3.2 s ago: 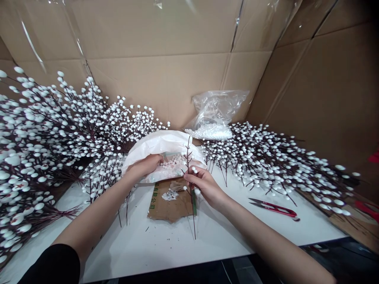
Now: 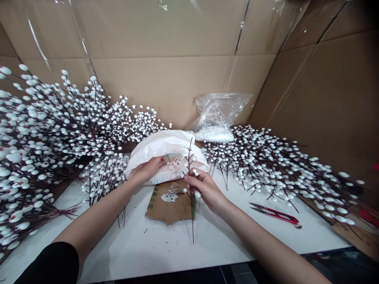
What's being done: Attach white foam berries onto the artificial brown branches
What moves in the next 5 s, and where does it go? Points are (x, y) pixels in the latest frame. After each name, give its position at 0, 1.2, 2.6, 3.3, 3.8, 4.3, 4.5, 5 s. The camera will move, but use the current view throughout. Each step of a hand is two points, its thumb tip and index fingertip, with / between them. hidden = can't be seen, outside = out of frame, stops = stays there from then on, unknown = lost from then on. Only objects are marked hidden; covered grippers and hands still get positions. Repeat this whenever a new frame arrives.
brown branch with a few white berries: (191, 189) (184, 199) stops
left hand: (168, 161)/(165, 165) (178, 193)/(175, 196) (170, 187)/(172, 180) (169, 186)/(170, 180) (171, 187)/(172, 182) (172, 188)/(174, 185) stops
right hand: (184, 176)/(189, 180) (177, 191)/(185, 186) (180, 186)/(189, 182) stops

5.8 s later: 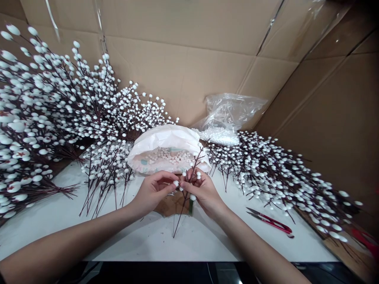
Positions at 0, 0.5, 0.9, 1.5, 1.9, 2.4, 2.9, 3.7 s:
brown branch with a few white berries: (187, 193) (186, 194) (184, 195) (187, 193) (190, 195) (192, 196) (192, 198) (191, 199)
white foam berry: (176, 183) (177, 186) (177, 187) (175, 184) (170, 176) (172, 177) (176, 181) (175, 182)
left hand: (177, 185)/(179, 180) (175, 186)/(181, 184) (176, 186)/(181, 186) (177, 187)/(182, 180) (172, 176)/(169, 175) (174, 178)/(174, 174) (178, 184)/(178, 179) (176, 184)/(178, 179)
right hand: (181, 181)/(189, 180) (180, 183)/(189, 182) (178, 184)/(189, 183) (184, 178)/(190, 178) (183, 177)/(185, 179) (181, 183)/(187, 189) (182, 187)/(185, 191) (178, 187)/(190, 190)

